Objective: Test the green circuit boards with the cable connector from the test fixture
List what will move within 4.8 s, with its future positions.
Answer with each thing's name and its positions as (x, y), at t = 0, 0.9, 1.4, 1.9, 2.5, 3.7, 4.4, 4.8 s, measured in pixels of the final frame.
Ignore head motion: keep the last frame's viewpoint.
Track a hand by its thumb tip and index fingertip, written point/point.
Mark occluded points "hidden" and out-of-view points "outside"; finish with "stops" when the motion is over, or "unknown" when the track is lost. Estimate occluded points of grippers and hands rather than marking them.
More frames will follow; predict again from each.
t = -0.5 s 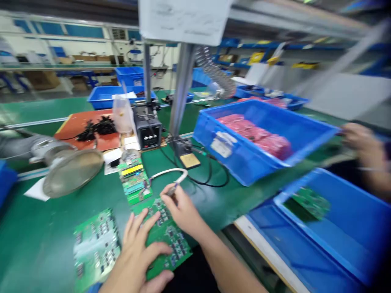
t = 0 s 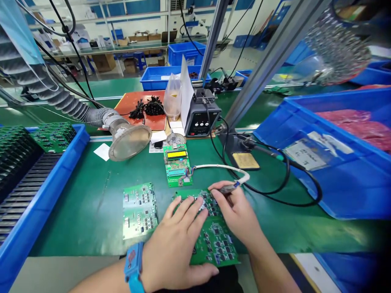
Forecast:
test connector with white cable: (227, 189) (246, 224) (243, 226) (240, 224) (240, 225) (240, 225) (234, 194) (223, 189)
green circuit board: (206, 228) (206, 228) (206, 228) (206, 228) (206, 228) (206, 228) (153, 211) (145, 210)
left hand: (216, 274)/(211, 213) (210, 267)/(208, 213) (208, 265)/(208, 212) (214, 269)/(208, 212) (207, 266)/(214, 253) (218, 285)/(200, 197) (149, 241)/(153, 183) (157, 232)/(153, 189)
right hand: (214, 189)/(214, 187) (231, 222)/(229, 219) (228, 225)/(225, 221) (226, 223)/(224, 222) (226, 224)/(224, 223) (226, 224)/(224, 222) (221, 193)/(221, 189) (213, 190)/(211, 185)

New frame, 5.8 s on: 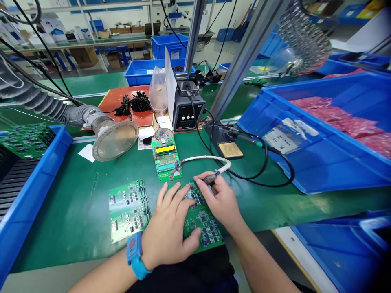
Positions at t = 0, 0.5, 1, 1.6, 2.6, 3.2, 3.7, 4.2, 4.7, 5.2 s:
test connector with white cable: (210, 178) (209, 178) (209, 179) (208, 178) (225, 206) (224, 211) (225, 214) (224, 210) stops
left hand: (194, 229)/(197, 204) (193, 227)/(195, 204) (207, 257)/(207, 227) (209, 249)/(205, 241) (203, 236)/(205, 227) (198, 232)/(207, 227) (199, 221)/(208, 207) (201, 200)/(206, 185) (198, 197)/(201, 188) (206, 267)/(187, 187)
right hand: (198, 180)/(198, 179) (199, 181)/(198, 179) (198, 181)/(197, 179) (198, 180)/(197, 178) (213, 208)/(212, 205) (214, 213)/(211, 209) (216, 220)/(213, 215) (210, 210)/(207, 207) stops

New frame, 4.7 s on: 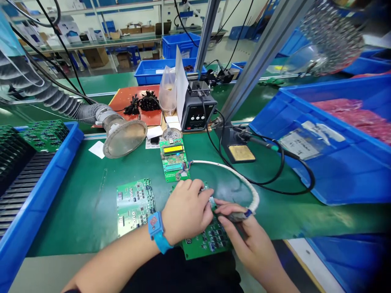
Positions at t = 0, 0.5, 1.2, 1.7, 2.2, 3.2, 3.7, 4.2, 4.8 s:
test connector with white cable: (237, 216) (237, 217) (248, 210) (218, 182) stops
green circuit board: (202, 223) (202, 223) (199, 220) (136, 207) (133, 207) stops
left hand: (209, 202)/(212, 192) (217, 278)/(198, 191) (207, 267)/(199, 191) (134, 232)/(138, 189) (177, 215)/(174, 188) (208, 244)/(202, 206) (212, 255)/(213, 246) (211, 257)/(204, 228) (217, 262)/(208, 213)
right hand: (221, 216)/(219, 214) (221, 216)/(218, 214) (233, 208)/(228, 204) (208, 183)/(206, 179) stops

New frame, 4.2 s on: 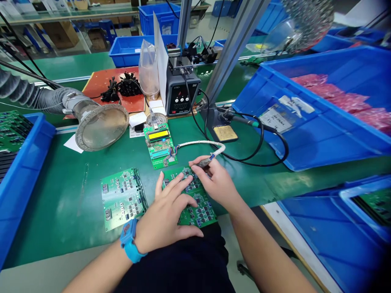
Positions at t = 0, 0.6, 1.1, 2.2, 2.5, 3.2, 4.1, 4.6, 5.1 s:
test connector with white cable: (204, 163) (205, 162) (224, 178) (220, 190) (219, 190) (219, 191) (221, 192) (226, 192) (207, 163)
green circuit board: (189, 199) (189, 199) (189, 199) (189, 199) (189, 199) (189, 199) (189, 199) (189, 199) (127, 197)
left hand: (201, 233)/(194, 208) (206, 237)/(197, 194) (206, 235)/(197, 191) (205, 238)/(198, 192) (205, 238)/(196, 190) (193, 181)/(198, 173) (208, 251)/(192, 176) (203, 242)/(193, 176) (125, 226)/(126, 178)
right hand: (193, 165)/(193, 164) (192, 165)/(193, 163) (208, 179)/(207, 175) (208, 192)/(205, 191) (207, 192)/(204, 191) (207, 194)/(204, 192) (208, 194)/(205, 192) (213, 193)/(210, 190) (197, 166)/(195, 162)

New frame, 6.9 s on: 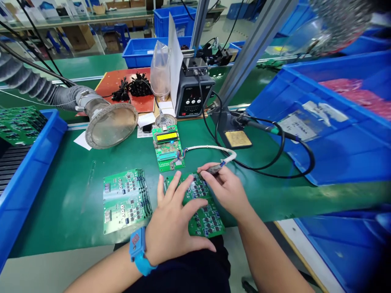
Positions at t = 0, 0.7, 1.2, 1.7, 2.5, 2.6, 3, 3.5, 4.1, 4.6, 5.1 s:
test connector with white cable: (214, 169) (214, 170) (216, 170) (216, 171) (235, 202) (234, 202) (230, 204) (233, 204) stops
left hand: (218, 250)/(207, 204) (219, 253)/(204, 211) (223, 248)/(199, 195) (224, 252)/(200, 194) (214, 243)/(201, 195) (214, 242)/(202, 195) (218, 247)/(201, 196) (220, 249)/(200, 194) (202, 197)/(207, 183) (204, 202)/(208, 183) (225, 261)/(199, 181)
right hand: (203, 172)/(201, 171) (203, 172)/(201, 171) (203, 171)/(201, 171) (203, 172)/(201, 170) (220, 202)/(216, 198) (220, 203)/(216, 199) (217, 205)/(215, 202) stops

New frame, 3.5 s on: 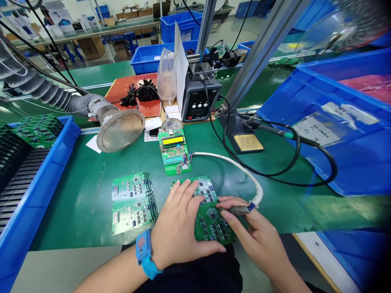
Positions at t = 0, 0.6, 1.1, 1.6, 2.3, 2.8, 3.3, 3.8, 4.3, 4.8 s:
test connector with white cable: (240, 210) (240, 211) (240, 212) (240, 211) (233, 184) (223, 177) (220, 177) stops
green circuit board: (205, 212) (205, 212) (205, 212) (205, 212) (162, 206) (130, 205) stops
left hand: (226, 255)/(205, 199) (207, 201)/(212, 187) (209, 207)/(214, 187) (231, 268)/(205, 184) (169, 248)/(165, 175) (205, 254)/(191, 195) (225, 254)/(205, 197) (228, 262)/(202, 199) (219, 255)/(212, 218) (216, 251)/(209, 237)
right hand: (225, 211)/(221, 207) (226, 212)/(222, 208) (225, 212)/(221, 208) (225, 212)/(221, 207) (219, 183)/(217, 179) (210, 176)/(209, 174) (208, 178)/(206, 176) stops

